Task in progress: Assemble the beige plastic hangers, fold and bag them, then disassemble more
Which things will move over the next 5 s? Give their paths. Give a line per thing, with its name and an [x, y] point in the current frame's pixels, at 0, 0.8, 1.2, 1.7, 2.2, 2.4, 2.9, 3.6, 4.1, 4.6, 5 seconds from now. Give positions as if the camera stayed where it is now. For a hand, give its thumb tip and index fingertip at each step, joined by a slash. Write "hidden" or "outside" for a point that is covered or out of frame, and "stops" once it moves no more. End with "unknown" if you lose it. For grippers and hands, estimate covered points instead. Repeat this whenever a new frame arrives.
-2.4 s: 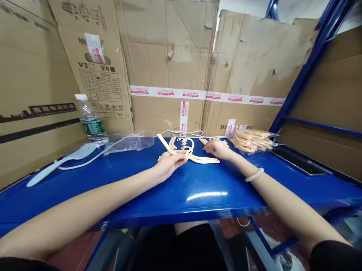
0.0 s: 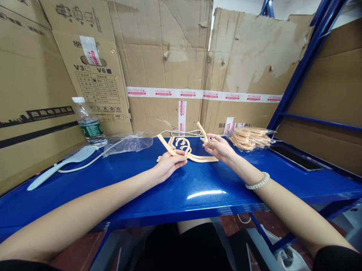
beige plastic folding hanger: [174, 152] [182, 158] [185, 159] [184, 157] [186, 155] [186, 155] [186, 142] [188, 156] [187, 165] [188, 160] [188, 160]
beige plastic hanger arm: [203, 133] [199, 144] [197, 146] [195, 143] [199, 142] hidden hidden hidden hidden hidden hidden
left hand: [184, 149]/[186, 150] [192, 165]/[187, 159] [191, 164]/[186, 159] [192, 162]/[187, 157] [189, 158]/[186, 155] [186, 155]/[185, 154] [174, 143]/[173, 140] [164, 162]/[163, 160] [163, 173]/[162, 175] [167, 166]/[165, 168] [165, 165]/[166, 167]
right hand: [204, 144]/[207, 135] [192, 162]/[191, 155] [190, 163]/[189, 157] [188, 162]/[189, 155] [189, 157]/[190, 152] [194, 148]/[194, 146] [210, 147]/[211, 143] [210, 162]/[211, 157] [210, 169]/[212, 165] stops

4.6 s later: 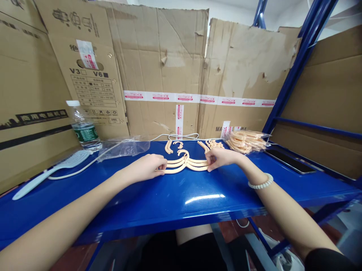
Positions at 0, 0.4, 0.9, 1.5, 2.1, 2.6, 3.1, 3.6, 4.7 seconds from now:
left hand: [164, 171]/[162, 173] [162, 170]/[163, 172] [161, 170]/[163, 171] [162, 168]/[164, 169] [167, 163]/[169, 167] [175, 172]/[177, 160] [169, 167]/[171, 169] [170, 163]/[172, 167] [157, 143]/[159, 144]
right hand: [209, 172]/[212, 167] [207, 173]/[212, 167] [209, 170]/[212, 166] [208, 170]/[210, 167] [209, 160]/[208, 162] [209, 151]/[202, 155] [211, 163]/[209, 162] [210, 166]/[211, 165] [205, 156]/[206, 157]

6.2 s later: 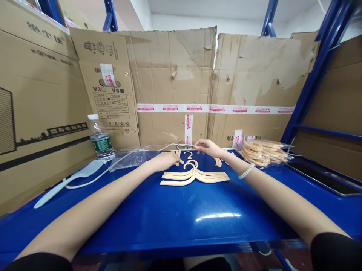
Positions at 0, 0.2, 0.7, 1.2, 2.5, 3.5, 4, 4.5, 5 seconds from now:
beige plastic folding hanger: [179, 157] [179, 157] [183, 156] [186, 161] [179, 175] [182, 181] [184, 182] [182, 177] [181, 173]
beige plastic hanger hook: [193, 146] [198, 140] [203, 150] [196, 161] [197, 163] [198, 166] [199, 165] hidden hidden
left hand: [180, 167]/[182, 162] [180, 164]/[181, 160] [184, 164]/[186, 166] [186, 172]/[183, 162] [190, 179]/[185, 179] [190, 182]/[189, 187] [191, 183]/[191, 189] [193, 183]/[189, 180] [192, 178]/[186, 172]
right hand: [193, 147]/[193, 147] [202, 141]/[203, 142] [205, 154]/[203, 152] [197, 169]/[199, 166] [196, 172]/[198, 173] [196, 175]/[200, 176] [194, 177]/[200, 175] [195, 177]/[200, 175] [192, 181]/[196, 178]

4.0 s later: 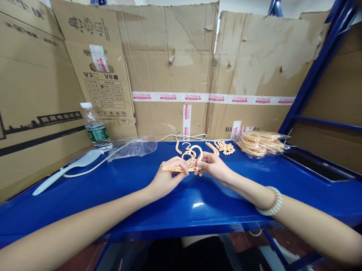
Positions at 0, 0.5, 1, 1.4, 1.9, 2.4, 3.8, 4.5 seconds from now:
beige plastic folding hanger: [182, 169] [180, 165] [179, 160] [182, 164] [178, 163] [176, 162] [186, 167] [189, 171]
beige plastic hanger arm: [214, 148] [214, 148] [214, 148] [214, 148] [214, 148] [214, 147] [198, 147] [200, 154]
left hand: [189, 171]/[188, 176] [190, 170]/[187, 168] [189, 165]/[183, 160] [195, 174]/[190, 166] [189, 168]/[189, 162] [188, 165]/[187, 160] [193, 173]/[188, 168] [193, 176]/[188, 171]
right hand: [192, 165]/[197, 163] [192, 164]/[198, 163] [190, 168]/[193, 166] [189, 169]/[188, 168] [215, 154]/[213, 153] [211, 148]/[211, 149] [194, 163]/[191, 158] [193, 171]/[190, 167]

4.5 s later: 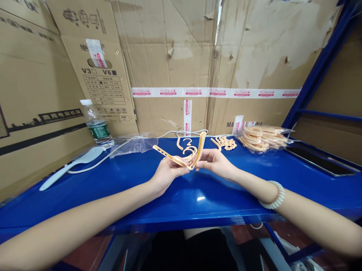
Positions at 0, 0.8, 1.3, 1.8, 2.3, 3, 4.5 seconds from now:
beige plastic folding hanger: [189, 166] [191, 160] [192, 146] [194, 163] [195, 166] [196, 168] [195, 165]
beige plastic hanger arm: [200, 149] [210, 152] hidden hidden hidden hidden hidden
left hand: [194, 171]/[189, 166] [192, 162]/[187, 159] [172, 146]/[171, 143] [171, 169]/[169, 166] [170, 170]/[169, 170] [171, 171]/[167, 173] [168, 168]/[167, 170]
right hand: [194, 166]/[191, 162] [192, 166]/[199, 161] [220, 149]/[220, 145] [222, 164]/[222, 161] [222, 169]/[222, 167] [225, 172]/[223, 169] [221, 170]/[224, 164]

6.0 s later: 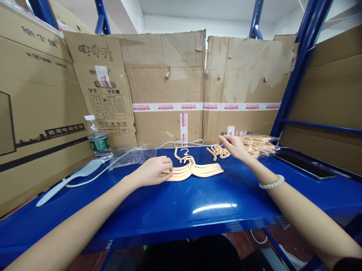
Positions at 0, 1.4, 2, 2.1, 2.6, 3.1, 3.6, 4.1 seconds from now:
beige plastic hanger hook: [185, 151] [185, 151] [185, 151] [185, 151] [185, 151] [184, 150] [199, 142] [190, 150]
left hand: [172, 172]/[170, 175] [172, 172]/[171, 174] [171, 169]/[170, 171] [169, 166]/[170, 168] [178, 160]/[180, 155] [182, 160]/[183, 155] [175, 154]/[184, 154] [177, 158]/[178, 154]
right hand: [219, 136]/[222, 147] [222, 136]/[224, 146] [221, 136]/[224, 146] [218, 137]/[220, 147] [186, 150]/[185, 149] [181, 152]/[180, 150] [201, 141]/[200, 141] [198, 151]/[196, 150]

